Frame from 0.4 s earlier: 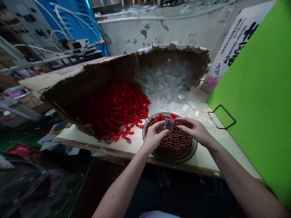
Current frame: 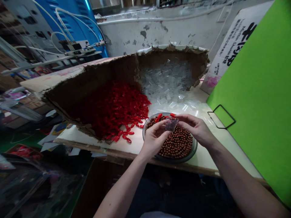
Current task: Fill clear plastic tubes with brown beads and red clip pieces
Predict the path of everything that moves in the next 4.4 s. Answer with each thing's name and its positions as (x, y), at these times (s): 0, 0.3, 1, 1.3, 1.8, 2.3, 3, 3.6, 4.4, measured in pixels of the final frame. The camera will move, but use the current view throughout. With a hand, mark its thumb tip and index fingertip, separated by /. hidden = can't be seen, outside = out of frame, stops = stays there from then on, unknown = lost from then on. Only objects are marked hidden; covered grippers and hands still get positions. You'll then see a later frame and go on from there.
clear plastic tube: (171, 125) (174, 124) (177, 123) (177, 123) (178, 123) (175, 124) (173, 125) (173, 126) (168, 126)
left hand: (171, 131)/(168, 119) (175, 131)/(172, 119) (178, 130)/(176, 119) (179, 129)/(177, 119) (179, 129)/(178, 119) (177, 128)/(175, 121) (170, 131)/(173, 122) (177, 129)/(176, 124) (168, 129)/(168, 125)
right hand: (179, 123)/(176, 117) (181, 124)/(177, 116) (184, 122)/(180, 116) (184, 121)/(180, 116) (184, 122)/(181, 117) (181, 123)/(179, 117) (179, 124)/(177, 118) (179, 126)/(177, 120) (177, 118)/(175, 115)

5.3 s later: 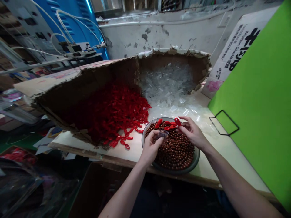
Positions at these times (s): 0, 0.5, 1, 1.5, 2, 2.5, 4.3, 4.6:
clear plastic tube: (162, 136) (171, 138) (174, 143) (175, 145) (174, 145) (182, 162) hidden hidden
red plastic clip cap: (177, 122) (174, 131) (177, 138) (178, 139) (178, 139) (189, 162) hidden hidden
clear plastic tube: hidden hidden hidden hidden hidden hidden (202, 121) (180, 139)
left hand: (164, 137)/(163, 135) (173, 141)/(173, 135) (174, 143)/(177, 138) (176, 143)/(180, 139) (174, 136)/(176, 140) (184, 149)/(182, 165) (99, 167)/(94, 164) (152, 145)/(152, 136)
right hand: (180, 126)/(178, 118) (184, 139)/(178, 130) (182, 139)/(179, 137) (184, 146)/(181, 142) (185, 142)/(181, 136) (187, 130)/(168, 133) (197, 124)/(197, 119) (182, 142)/(176, 136)

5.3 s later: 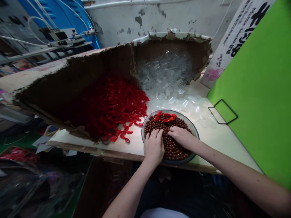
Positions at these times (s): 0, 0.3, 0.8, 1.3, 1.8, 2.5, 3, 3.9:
clear plastic tube: (173, 133) (169, 134) (177, 129) (178, 124) (175, 128) (165, 134) (174, 137) (172, 133)
red plastic clip cap: (168, 120) (168, 120) (168, 120) hidden hidden (179, 121) (176, 126) (175, 127)
left hand: (161, 139)/(163, 130) (159, 139)/(163, 131) (173, 137)/(171, 125) (182, 135)/(177, 121) (178, 137)/(172, 123) (165, 136)/(165, 130) (175, 138)/(176, 130) (171, 135)/(173, 129)
right hand: (173, 134)/(170, 137) (171, 136)/(167, 133) (179, 132)/(174, 125) (185, 124)/(180, 121) (170, 123)/(167, 121) (181, 122)/(176, 119) (178, 127)/(177, 126) (177, 129)/(173, 127)

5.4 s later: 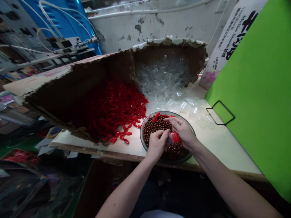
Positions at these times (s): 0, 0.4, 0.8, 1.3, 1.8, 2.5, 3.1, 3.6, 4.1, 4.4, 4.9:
clear plastic tube: (169, 139) (171, 142) (149, 143) hidden hidden hidden hidden hidden hidden hidden hidden
red plastic clip cap: (175, 137) (177, 142) (157, 142) hidden hidden hidden hidden hidden hidden hidden hidden
clear plastic tube: hidden hidden hidden hidden (190, 121) (173, 131) (170, 130) (167, 130) (169, 127) (170, 129) (163, 130)
left hand: (169, 130)/(168, 140) (172, 133)/(174, 142) (155, 139)/(153, 143) unknown
right hand: (171, 118)/(166, 120) (174, 119)/(164, 120) (194, 118)/(188, 118) (195, 122)/(196, 118) (189, 123)/(188, 118) (173, 131)/(176, 130) (166, 132)/(165, 134) (168, 131)/(167, 127) (170, 130)/(169, 124) (172, 133)/(169, 123) (175, 134)/(173, 132)

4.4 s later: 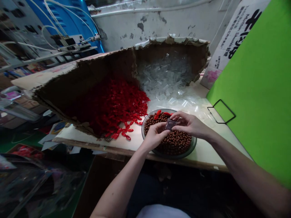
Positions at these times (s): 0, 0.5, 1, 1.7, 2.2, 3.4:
clear plastic tube: (170, 125) (164, 126) (161, 120) (169, 125) (171, 129) (171, 132)
red plastic clip cap: (168, 114) (168, 114) (169, 114) (172, 116) (171, 121) (174, 124)
left hand: (172, 132)/(172, 124) (165, 132)/(165, 126) (164, 127)/(163, 121) (168, 127)/(169, 127) (169, 128)/(171, 130) (174, 130)/(172, 135)
right hand: (173, 128)/(170, 119) (176, 130)/(173, 128) (172, 118)/(170, 115) (175, 119)/(171, 117) (174, 125)/(170, 122) (176, 133)/(173, 129)

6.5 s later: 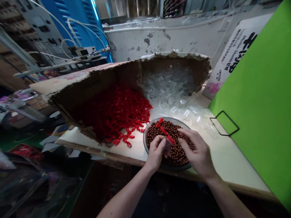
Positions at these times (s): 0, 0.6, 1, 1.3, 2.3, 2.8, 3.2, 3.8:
clear plastic tube: (167, 146) (170, 145) (176, 149) (175, 151) hidden hidden hidden hidden
red plastic clip cap: (168, 136) (175, 140) (183, 148) (180, 150) hidden hidden hidden hidden
clear plastic tube: hidden hidden hidden hidden (204, 126) (176, 131) (174, 133) (171, 137)
left hand: (165, 139)/(167, 143) (170, 138)/(170, 143) (178, 139)/(176, 149) (178, 141)/(174, 152) unknown

